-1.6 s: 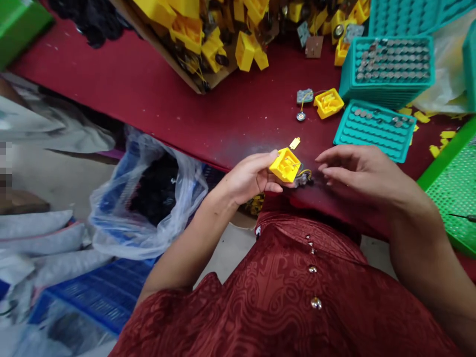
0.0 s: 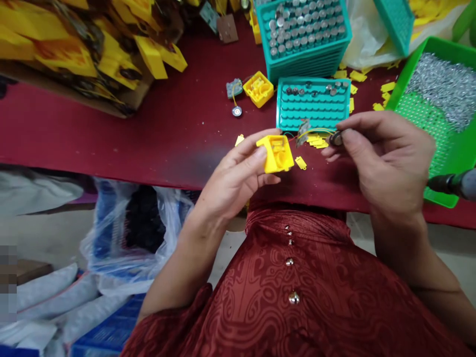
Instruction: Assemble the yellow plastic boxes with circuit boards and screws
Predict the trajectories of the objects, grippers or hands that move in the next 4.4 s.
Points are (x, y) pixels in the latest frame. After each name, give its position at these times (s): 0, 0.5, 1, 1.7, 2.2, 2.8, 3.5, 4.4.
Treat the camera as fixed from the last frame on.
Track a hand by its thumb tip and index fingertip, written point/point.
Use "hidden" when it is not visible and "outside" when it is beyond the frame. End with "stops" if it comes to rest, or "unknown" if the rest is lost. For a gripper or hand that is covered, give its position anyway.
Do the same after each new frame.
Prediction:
yellow plastic box: (276, 154) (283, 176) (298, 181) (301, 183) (301, 179) (298, 177) (291, 180) (250, 188)
small grey circuit board: (303, 132) (309, 155) (307, 160) (307, 157) (311, 155) (308, 155) (312, 158) (250, 189)
small round black speaker: (336, 140) (319, 176) (327, 175) (307, 188) (305, 185) (303, 182) (298, 187) hidden
left hand: (276, 151)/(280, 140) (303, 184)/(286, 169) (297, 173)/(304, 177) (307, 189)/(309, 167) (308, 181)/(309, 163) (308, 175)/(305, 161) (321, 190)/(301, 164) (246, 183)/(257, 168)
right hand: (333, 137)/(333, 133) (322, 176)/(316, 173) (326, 174)/(323, 174) (310, 186)/(303, 187) (311, 184)/(306, 191) (318, 179)/(309, 175) (328, 163)/(319, 158) (255, 191)/(250, 194)

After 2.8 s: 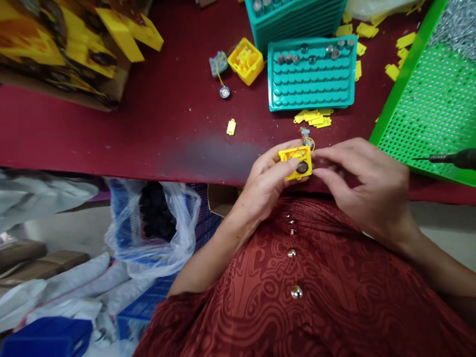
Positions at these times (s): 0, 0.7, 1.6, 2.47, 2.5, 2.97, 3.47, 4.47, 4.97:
yellow plastic box: (296, 163) (287, 166) (240, 179) (250, 170) (250, 171) (256, 176) (259, 175) (280, 172) (322, 159)
grey electric screwdriver: (463, 159) (463, 159) (463, 159) (463, 159) (463, 159) (463, 159) (463, 159) (463, 159) outside
small grey circuit board: (306, 136) (309, 138) (242, 179) (251, 190) (252, 190) (257, 178) (263, 180) (278, 175) (322, 160)
small round black speaker: (302, 168) (295, 174) hidden (256, 173) (257, 174) hidden hidden hidden hidden
left hand: (306, 159)/(303, 143) (319, 175)/(298, 147) (236, 172)/(250, 155) (256, 166)/(256, 146) (257, 167)/(256, 147) (258, 186)/(266, 152) (273, 189)/(268, 160) (291, 172)/(289, 154) (345, 159)/(325, 140)
right hand: (318, 163)/(308, 159) (329, 143)/(319, 138) (246, 180)/(241, 184) (257, 192)/(247, 199) (257, 190)/(248, 196) (268, 167)/(261, 174) (269, 167)/(266, 173) (290, 172)/(283, 178) unknown

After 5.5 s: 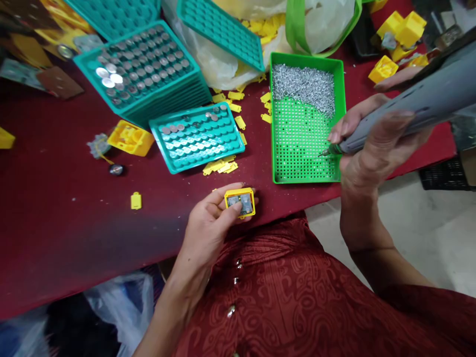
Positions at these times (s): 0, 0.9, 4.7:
yellow plastic box: (239, 202) (236, 200) (178, 215)
grey electric screwdriver: (409, 111) (399, 117) (219, 270)
small grey circuit board: (240, 203) (237, 201) (170, 219)
left hand: (254, 198)/(242, 186) (245, 194)/(240, 184) (163, 221)/(176, 190)
right hand: (398, 114)/(383, 92) (405, 115)/(383, 97) (237, 185)/(237, 175)

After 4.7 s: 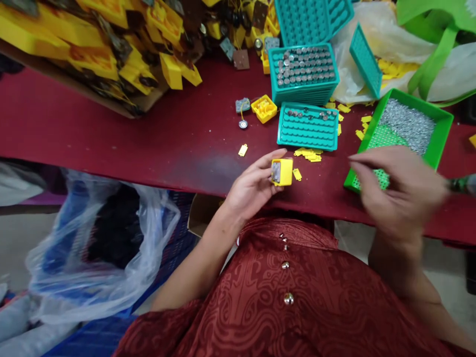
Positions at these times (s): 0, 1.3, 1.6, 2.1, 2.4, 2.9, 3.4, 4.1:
yellow plastic box: (282, 172) (262, 158) (265, 161) (269, 161) (270, 160) (274, 162) (246, 150) (261, 154)
left hand: (279, 170)/(285, 155) (267, 159)/(264, 147) (270, 165)/(269, 150) (274, 166)/(271, 152) (276, 164)/(273, 149) (280, 167)/(278, 151) (248, 143)/(249, 141) (268, 155)/(265, 144)
right hand: (354, 167)/(346, 162) (287, 128)/(285, 134) (268, 158)/(267, 162) (277, 152)/(273, 154) (275, 153)/(273, 155) (273, 156)/(288, 155) (299, 117)/(294, 119) (262, 151)/(262, 154)

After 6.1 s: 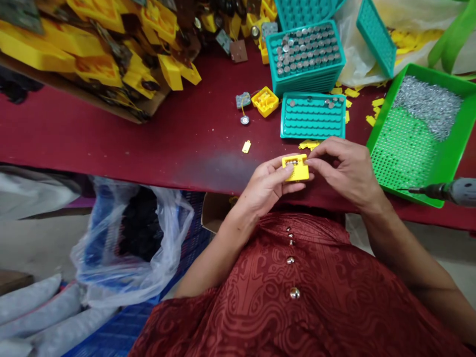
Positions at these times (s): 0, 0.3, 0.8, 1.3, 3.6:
yellow plastic box: (295, 168) (283, 164) (270, 159) (279, 157) (322, 169)
small yellow battery cover: (303, 168) (303, 168) (302, 168) (303, 164) (323, 167)
left hand: (300, 167)/(304, 158) (288, 162)/(288, 154) (276, 157)/(272, 147) (286, 160)/(279, 144) (341, 177)/(320, 158)
right hand: (307, 161)/(307, 166) (303, 153)/(301, 158) (305, 168)/(303, 170) (310, 162)/(303, 164) unknown

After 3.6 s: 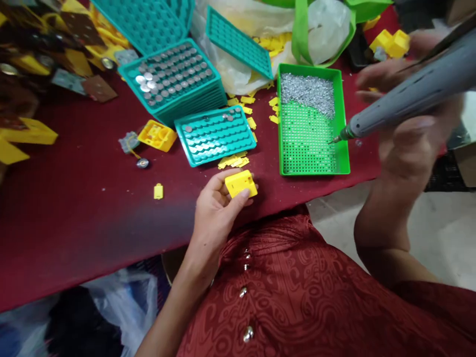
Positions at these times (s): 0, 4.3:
yellow plastic box: (241, 184) (183, 265)
left hand: (258, 187)/(239, 173) (190, 255)/(190, 269)

